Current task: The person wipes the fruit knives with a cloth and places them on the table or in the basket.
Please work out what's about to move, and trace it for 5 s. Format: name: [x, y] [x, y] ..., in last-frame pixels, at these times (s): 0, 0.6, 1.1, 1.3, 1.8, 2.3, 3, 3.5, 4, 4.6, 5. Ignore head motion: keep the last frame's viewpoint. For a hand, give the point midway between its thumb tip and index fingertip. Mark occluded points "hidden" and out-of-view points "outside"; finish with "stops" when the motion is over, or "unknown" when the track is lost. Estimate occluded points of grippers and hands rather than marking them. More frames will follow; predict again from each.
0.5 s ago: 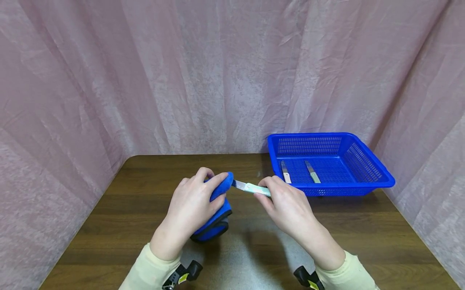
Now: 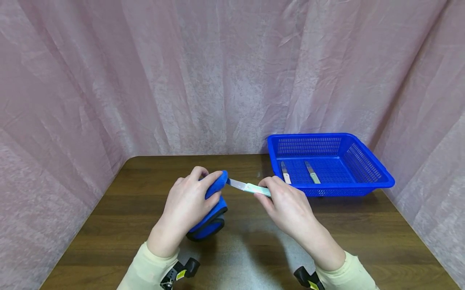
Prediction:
blue cloth with black trim: [212, 208] [209, 206] [217, 209] [223, 213] [229, 216] [223, 213] [216, 210] [211, 207] [209, 205] [212, 205] [213, 207]
fruit knife with mint green handle: [250, 188] [250, 187] [250, 188] [251, 189] [254, 190] [251, 189] [250, 189] [251, 188] [251, 184] [269, 170] [289, 162]
left hand: [219, 181] [215, 178] [224, 183] [230, 187] [237, 192] [230, 188] [222, 184] [217, 180] [214, 178] [217, 179] [219, 181]
right hand: [255, 192] [256, 192] [255, 192] [256, 192] [255, 193] [255, 193] [255, 193] [256, 192] [258, 189] [276, 178] [295, 171]

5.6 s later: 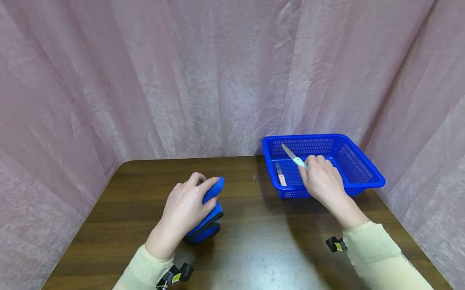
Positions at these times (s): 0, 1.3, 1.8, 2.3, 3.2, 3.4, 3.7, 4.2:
blue cloth with black trim: [209, 213] [208, 220] [209, 219] [209, 219] [205, 220] [205, 221] stops
fruit knife with mint green handle: [296, 159] [291, 165] [289, 172] [290, 175] [291, 177] [291, 177] hidden hidden
left hand: [215, 187] [215, 196] [215, 196] [216, 196] [215, 198] [215, 198] [214, 199] [215, 203]
right hand: [301, 167] [293, 175] [292, 180] [291, 183] [290, 174] [288, 173] [281, 170] [271, 179]

